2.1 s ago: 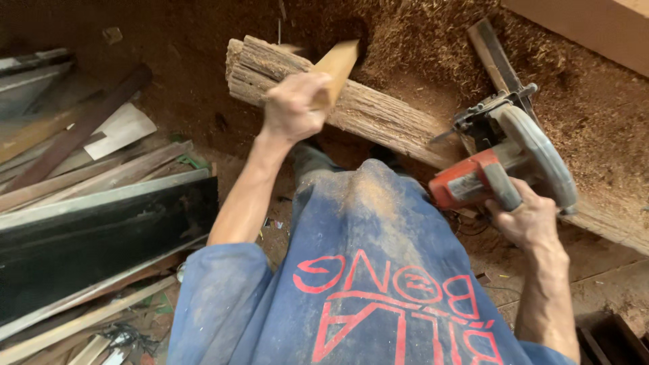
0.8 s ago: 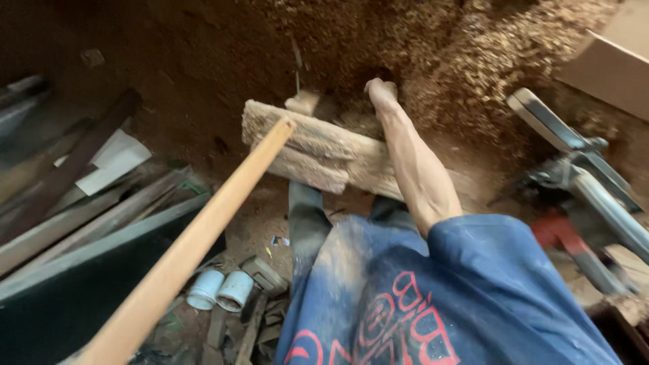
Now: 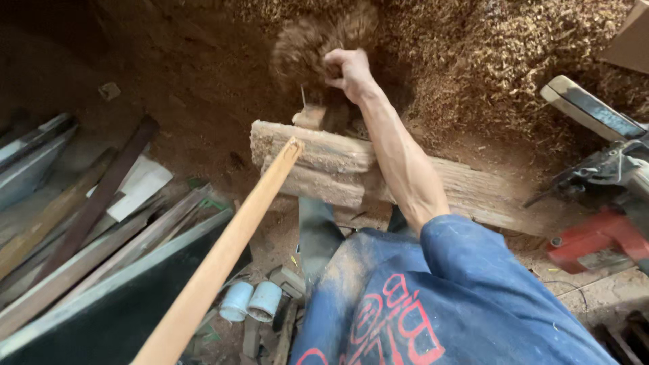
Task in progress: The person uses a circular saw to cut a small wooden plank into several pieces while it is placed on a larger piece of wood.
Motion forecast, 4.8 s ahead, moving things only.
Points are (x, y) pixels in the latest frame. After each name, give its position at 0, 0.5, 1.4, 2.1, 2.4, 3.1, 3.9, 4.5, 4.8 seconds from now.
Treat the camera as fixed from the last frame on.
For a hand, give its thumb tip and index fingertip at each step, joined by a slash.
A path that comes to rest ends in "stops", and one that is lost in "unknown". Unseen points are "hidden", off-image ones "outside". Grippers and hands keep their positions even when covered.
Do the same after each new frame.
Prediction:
red and grey circular saw: (606, 203) (606, 203) (606, 203) (590, 196) (586, 190) (460, 225) (406, 214) (403, 206) (401, 205)
narrow yellowish wooden plank: (223, 259) outside (441, 322) outside outside stops
left hand: (204, 296)/(162, 293) (366, 363)/outside (405, 210)/(396, 206) (398, 233)/(363, 226) (385, 233)/(350, 218) (368, 245)/(347, 220) (363, 235)/(338, 200) (354, 222)/(336, 200) (354, 217)/(329, 202)
right hand: (329, 57)/(332, 52) (472, 178)/(470, 157) (478, 210)/(478, 188) (610, 282)/(638, 278) (580, 276)/(597, 250) (482, 353)/(481, 338) (422, 336)/(415, 319) stops

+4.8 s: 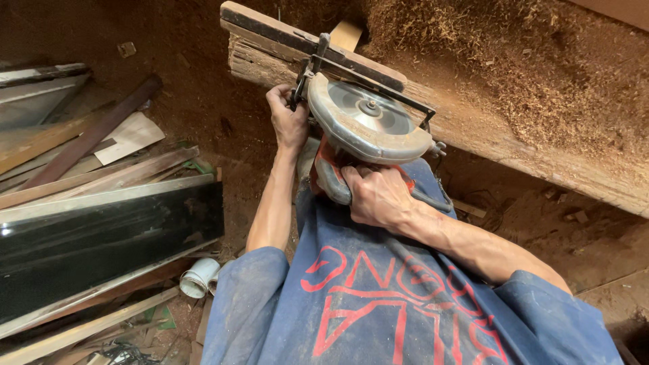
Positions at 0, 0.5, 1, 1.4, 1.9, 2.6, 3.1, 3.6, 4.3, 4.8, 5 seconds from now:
red and grey circular saw: (361, 120) (360, 117) (361, 119) (362, 118) (362, 117) (362, 119) (353, 117) (341, 106) (398, 115) (349, 122) (347, 124)
left hand: (307, 95)/(287, 86) (307, 94)/(286, 85) (307, 93)/(288, 84) (310, 92)/(289, 83) (312, 88)/(292, 84) (313, 88)/(293, 83) (303, 85)/(282, 81) (261, 85)/(227, 70) (291, 104)/(281, 91) (294, 98)/(286, 92) (293, 97)/(286, 91)
right hand: (358, 196)/(349, 174) (354, 195)/(347, 174) (348, 194)/(345, 176) (345, 191)/(343, 177) (342, 195)/(340, 177) (341, 194)/(339, 178) (335, 193)/(332, 174) (359, 210)/(342, 177) (384, 182)/(383, 151) (340, 193)/(331, 169) (337, 195)/(335, 176)

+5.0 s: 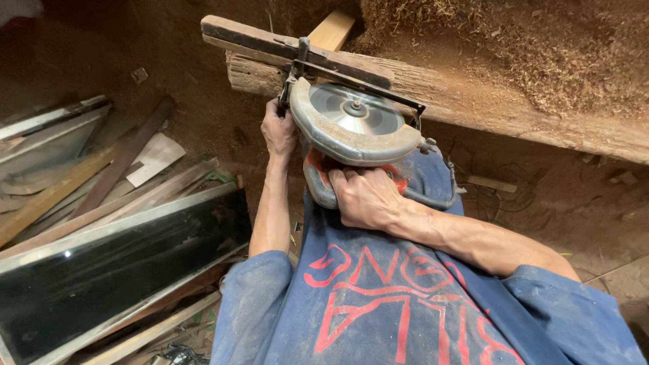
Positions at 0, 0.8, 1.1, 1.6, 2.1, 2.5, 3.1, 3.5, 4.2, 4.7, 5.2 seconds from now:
red and grey circular saw: (350, 122) (348, 117) (349, 116) (350, 117) (353, 118) (350, 116) (376, 126) (491, 77) (510, 84) (512, 89) (494, 86)
narrow yellowish wooden plank: (330, 33) (330, 33) (330, 33) (330, 33) (330, 33) (330, 33) (330, 33) (330, 33) (333, 59) (327, 43) (327, 37)
left hand: (292, 103)/(285, 98) (288, 98)/(282, 94) (290, 97)/(282, 95) (294, 96)/(286, 94) (297, 95)/(289, 94) (294, 93)/(285, 92) (303, 119)/(290, 106) (315, 89)/(297, 90) (326, 69)/(329, 57) (322, 76)/(310, 43) (314, 115)/(298, 96)
right hand: (346, 197)/(342, 179) (346, 195)/(339, 175) (345, 199)/(338, 174) (343, 199)/(336, 175) (345, 198)/(338, 175) (344, 196)/(336, 171) (433, 215)/(407, 175) (490, 133)/(500, 99) (501, 132)/(512, 111) (494, 134)/(507, 110) (478, 150)/(491, 122)

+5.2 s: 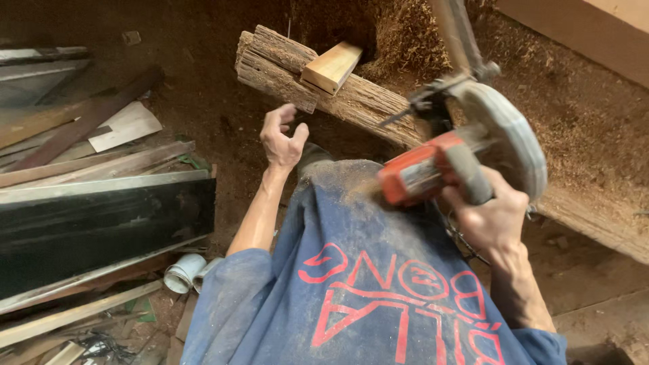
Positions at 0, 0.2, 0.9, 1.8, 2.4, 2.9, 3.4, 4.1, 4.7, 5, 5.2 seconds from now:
red and grey circular saw: (472, 137) (408, 131) (355, 141) (355, 139) (355, 137) (356, 138) (358, 140) (359, 140) (348, 133) (338, 128) (366, 142)
left hand: (301, 125)/(289, 103) (305, 124)/(296, 101) (301, 115)/(287, 85) (300, 105)/(279, 91) (300, 103)/(280, 97) (303, 101)/(285, 97) (310, 103)/(289, 100) (312, 103)/(291, 100) (295, 99)/(271, 95) (272, 109)/(251, 101) (286, 133)/(260, 110)
right hand: (448, 191)/(463, 168) (404, 211)/(409, 179) (342, 212)/(337, 191) (341, 212)/(336, 191) (340, 212)/(337, 193) (338, 212)/(336, 195) (339, 213)/(338, 197) (338, 214)/(337, 197) (336, 210)/(331, 191) (351, 211)/(336, 181) (403, 237)/(385, 200)

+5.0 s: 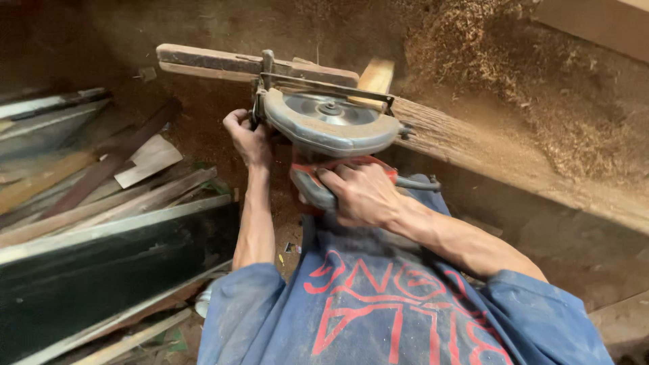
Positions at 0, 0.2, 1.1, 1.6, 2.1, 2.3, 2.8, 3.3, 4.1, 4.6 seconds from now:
red and grey circular saw: (324, 124) (346, 132) (488, 118) (507, 127) (508, 138) (505, 140) (506, 136) (502, 137) (501, 128) (499, 162)
narrow yellowish wooden plank: (373, 83) (373, 83) (321, 77) (314, 111) (346, 117) (358, 108) (275, 24) (340, 81) (332, 55) outside
left hand: (263, 113)/(243, 109) (273, 132)/(247, 113) (310, 102)/(315, 79) (246, 165)/(236, 165) (352, 138)/(320, 113) (362, 116)/(344, 80) (286, 28)/(172, 18) (335, 90)/(317, 77) (319, 67)/(295, 61) outside
right hand: (340, 201)/(322, 173) (389, 221)/(365, 185) (489, 155)/(499, 134) (502, 175)/(507, 158) (503, 186)/(509, 171) (501, 185)/(509, 171) (502, 179)/(510, 166) (497, 178)/(507, 164) (499, 183)/(502, 164) (482, 209)/(489, 188)

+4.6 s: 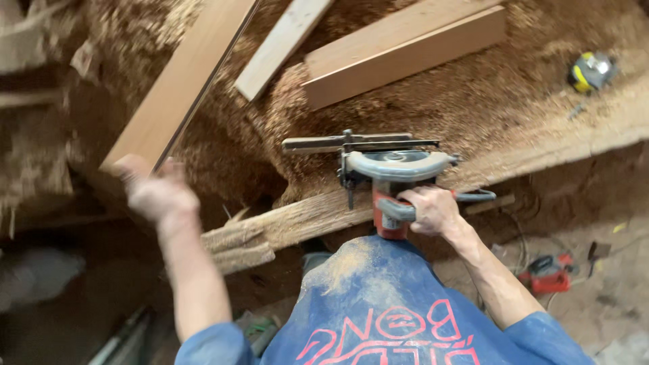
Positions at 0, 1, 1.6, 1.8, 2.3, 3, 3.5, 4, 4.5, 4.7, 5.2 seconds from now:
red and grey circular saw: (390, 174) (389, 171) (380, 160) (381, 164) (385, 162) (373, 162) (357, 163) (292, 236) (278, 248) stops
narrow yellowish wooden plank: (182, 83) (221, 69) hidden hidden hidden hidden hidden hidden hidden hidden hidden
wide brown wooden plank: (406, 59) (261, 92) (234, 232) (239, 230) (234, 235) (210, 267) (154, 300) stops
left hand: (122, 163)/(138, 158) (244, 162)/(211, 120) (267, 232)/(255, 226) (270, 213)/(262, 213) (276, 223)/(262, 228) (267, 217)/(257, 220) (224, 252)/(231, 249) (255, 263)/(239, 250) (237, 260)/(217, 251) (240, 260)/(222, 250) (239, 260)/(231, 250)
right hand: (412, 215)/(400, 197) (412, 215)/(400, 194) (399, 191)/(399, 178) (402, 194)/(401, 180) (404, 194)/(405, 182) (402, 196)/(395, 177) (374, 198)/(367, 178) (333, 296)/(300, 278) (307, 307)/(287, 293) (304, 310)/(293, 296) (303, 314)/(288, 301)

